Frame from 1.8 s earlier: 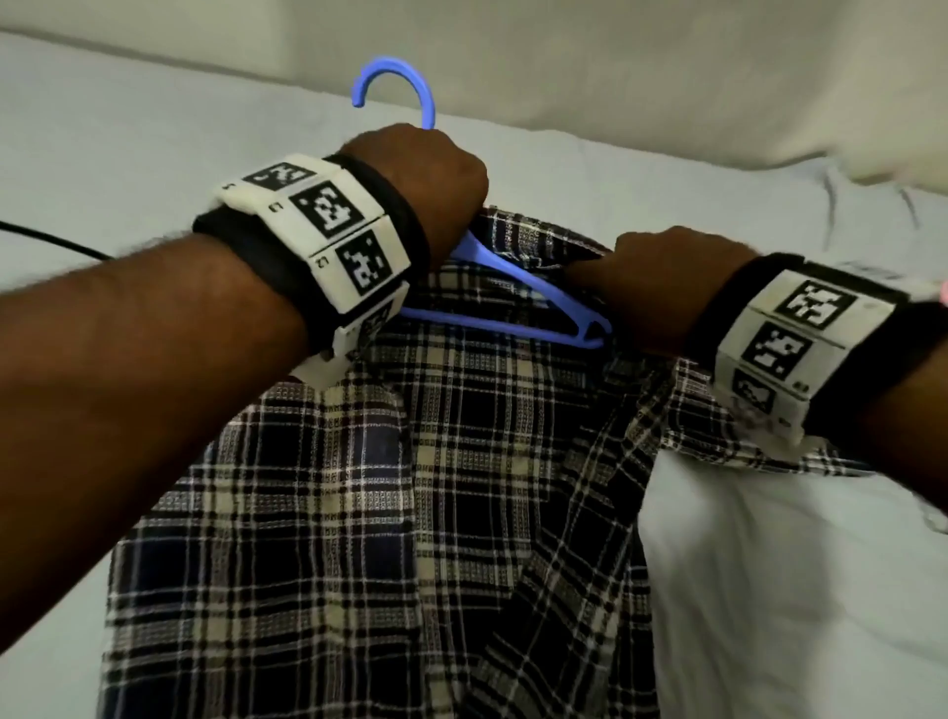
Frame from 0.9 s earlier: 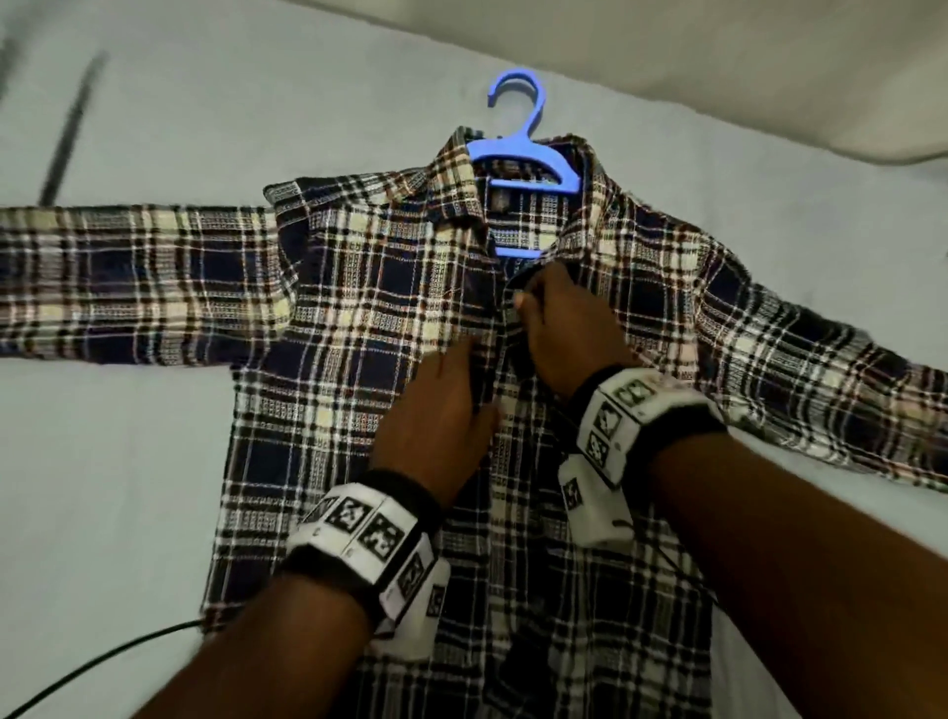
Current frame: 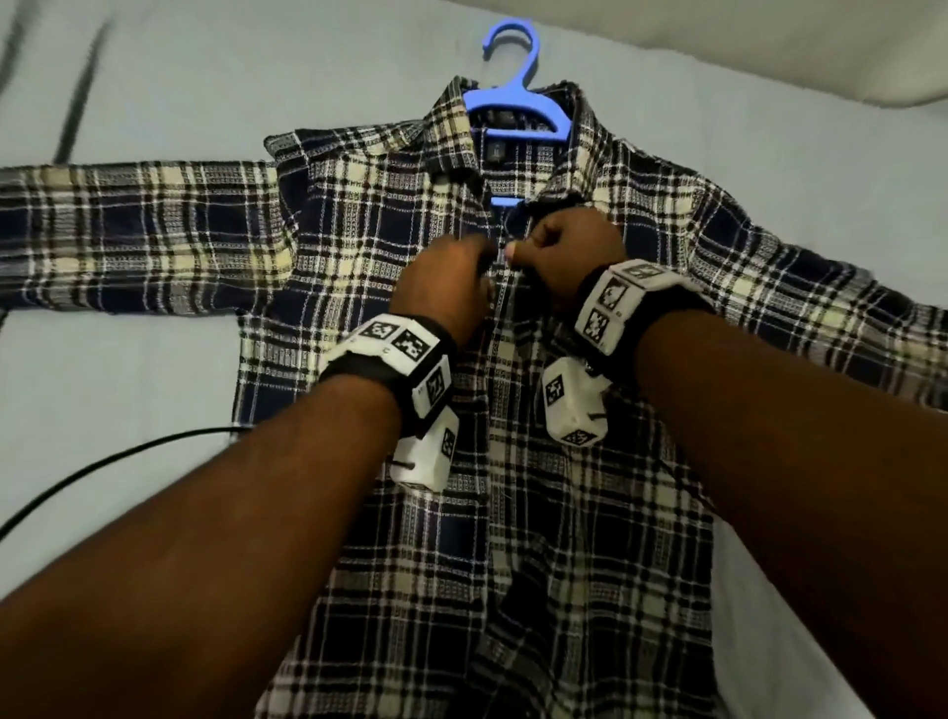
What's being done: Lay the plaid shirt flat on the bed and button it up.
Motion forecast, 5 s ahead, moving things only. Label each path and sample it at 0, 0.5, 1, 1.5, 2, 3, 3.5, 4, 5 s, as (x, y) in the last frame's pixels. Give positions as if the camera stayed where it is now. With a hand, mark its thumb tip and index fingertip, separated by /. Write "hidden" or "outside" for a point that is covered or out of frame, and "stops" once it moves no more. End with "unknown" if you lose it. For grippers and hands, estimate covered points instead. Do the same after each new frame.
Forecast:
left hand: (490, 280)/(497, 254) (478, 253)/(478, 260) (472, 252)/(480, 252) (481, 258)/(482, 250) (480, 253)/(481, 256) (479, 257)/(484, 264) (468, 254)/(475, 217) (469, 320)/(469, 308) (480, 321)/(483, 322)
right hand: (514, 247)/(534, 266) (519, 243)/(518, 244) (505, 258)/(498, 249) (498, 260)/(493, 253) (497, 265)/(492, 257) (496, 253)/(500, 252) (521, 249)/(510, 253) (516, 277)/(523, 278) (502, 321)/(501, 311)

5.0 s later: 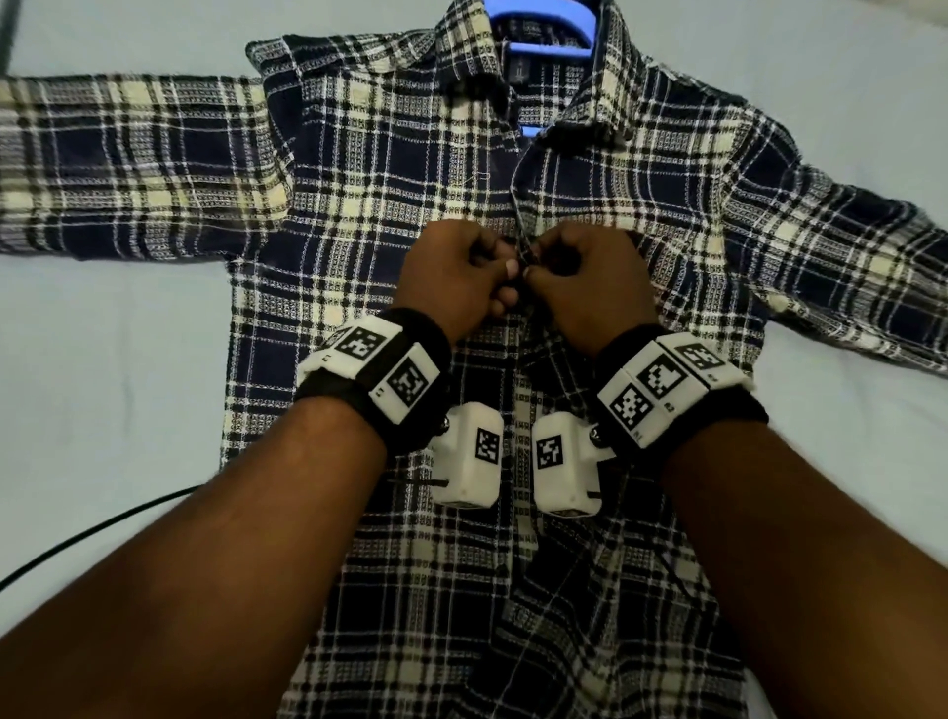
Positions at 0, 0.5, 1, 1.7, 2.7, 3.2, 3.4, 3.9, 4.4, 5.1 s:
left hand: (504, 266)/(508, 268) (505, 256)/(504, 263) (495, 255)/(501, 218) (494, 365)/(510, 333) (501, 358)/(510, 349) (499, 365)/(497, 353) (497, 354)/(497, 352) (498, 361)/(498, 356) (497, 361)/(492, 322) (514, 458)/(518, 435)
right hand: (528, 267)/(528, 256) (521, 259)/(518, 269) (525, 249)/(530, 281) (522, 332)/(535, 331) (533, 344)/(544, 373) (525, 358)/(514, 352) (529, 349)/(509, 352) (511, 346)/(510, 361) (520, 345)/(519, 370) (545, 429)/(551, 434)

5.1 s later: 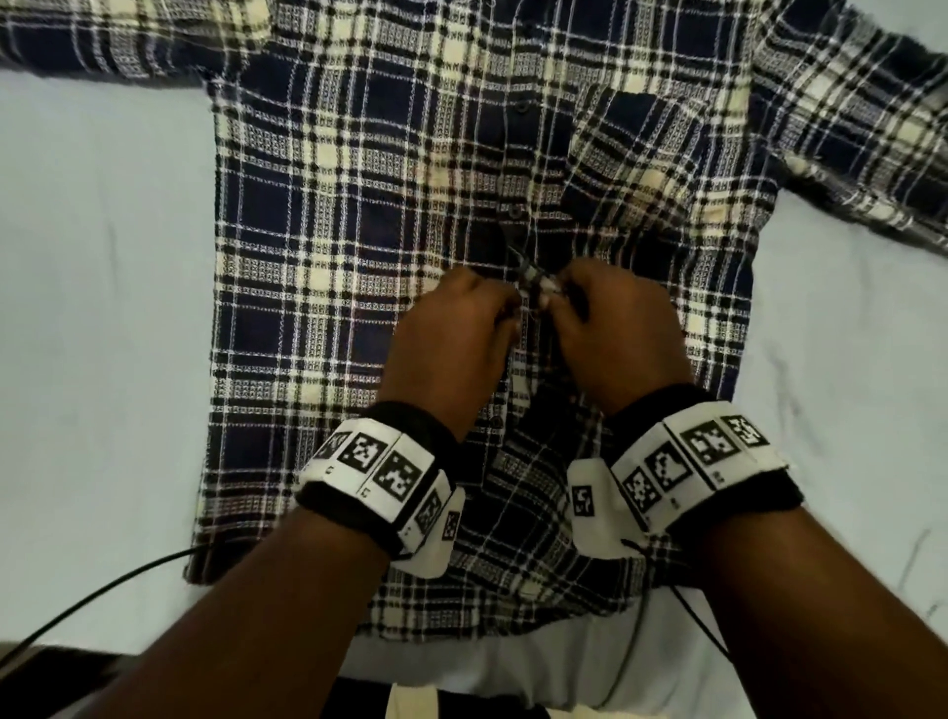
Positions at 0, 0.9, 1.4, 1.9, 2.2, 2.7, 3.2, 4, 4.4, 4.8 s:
navy and cream plaid shirt: (514, 215) (510, 219) (506, 219) (508, 217) (502, 218) (504, 221) (508, 241) (508, 246) (506, 248) (503, 254)
left hand: (514, 314)/(519, 293) (492, 324)/(498, 314) (494, 305)/(492, 310) (486, 309)/(492, 306) (470, 304)/(477, 279) (518, 394)/(533, 361) (534, 536)/(523, 518) (500, 415)/(502, 396) (480, 429)/(491, 427) (470, 437)/(476, 428)
right hand: (547, 285)/(552, 293) (511, 317)/(510, 319) (507, 323)/(498, 320) (509, 311)/(508, 333) (521, 301)/(518, 320) (570, 392)/(545, 371) (561, 405)/(559, 392) (524, 409)/(532, 429) (494, 429)/(502, 440) (497, 432)/(495, 442)

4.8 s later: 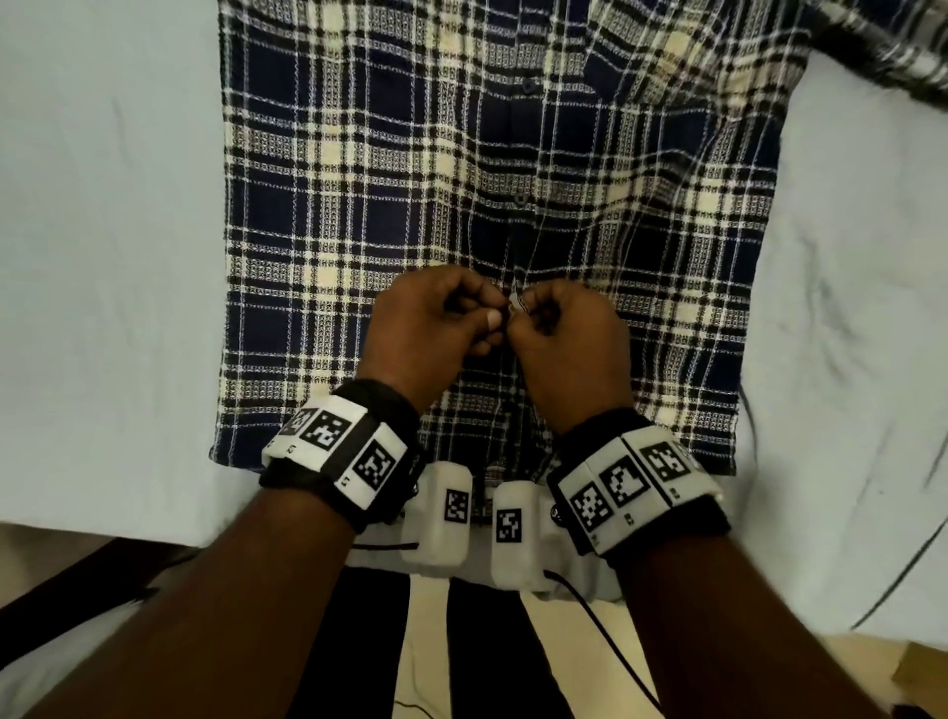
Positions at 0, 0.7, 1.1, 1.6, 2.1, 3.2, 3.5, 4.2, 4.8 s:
navy and cream plaid shirt: (521, 104) (518, 96) (518, 103) (510, 137) (509, 193) (503, 202) (504, 208) (507, 208) (517, 266)
left hand: (489, 318)/(495, 306) (491, 300)/(490, 295) (484, 304)/(493, 286) (539, 502)/(545, 495) (471, 425)/(486, 420) (483, 400)/(489, 412) (494, 400)/(490, 409) (453, 483)/(445, 469) (506, 527)/(492, 467)
right hand: (516, 310)/(515, 316) (508, 298)/(502, 303) (512, 298)/(506, 320) (507, 418)/(532, 412) (534, 406)/(540, 409) (499, 410)/(498, 419) (503, 408)/(500, 416) (619, 454)/(607, 448) (726, 451)/(724, 423)

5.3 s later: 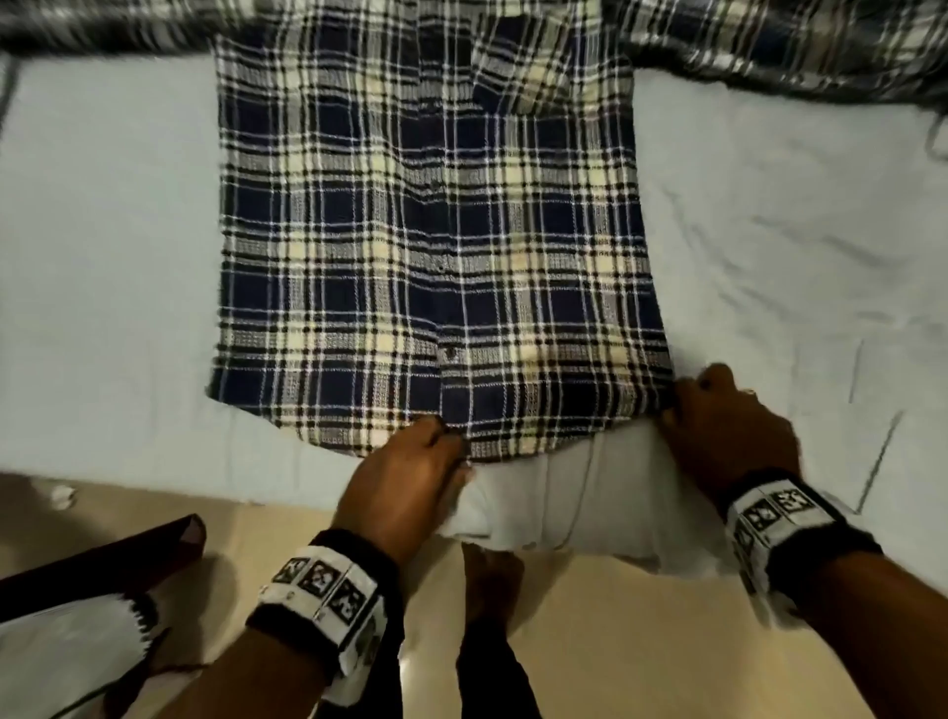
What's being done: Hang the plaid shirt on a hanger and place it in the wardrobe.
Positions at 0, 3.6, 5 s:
navy and cream plaid shirt: (430, 126) (466, 181) (375, 86)
left hand: (464, 473)/(460, 463) outside outside
right hand: (662, 408)/(682, 406) outside outside

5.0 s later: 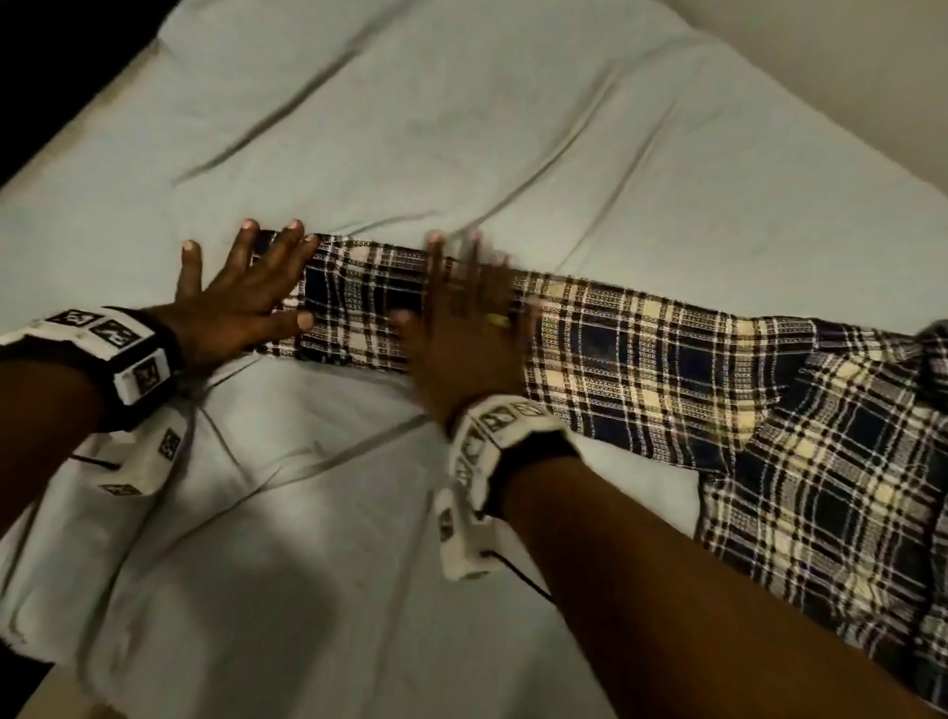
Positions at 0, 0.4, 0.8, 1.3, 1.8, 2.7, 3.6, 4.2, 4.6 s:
navy and cream plaid shirt: (904, 608) (904, 652) (904, 652) (904, 652) (904, 652) (904, 652) outside outside outside
right hand: (399, 311)/(441, 239) (362, 391)/(389, 309) (817, 514)/(870, 455) (643, 635)/(682, 540) outside outside/(695, 718) outside outside outside

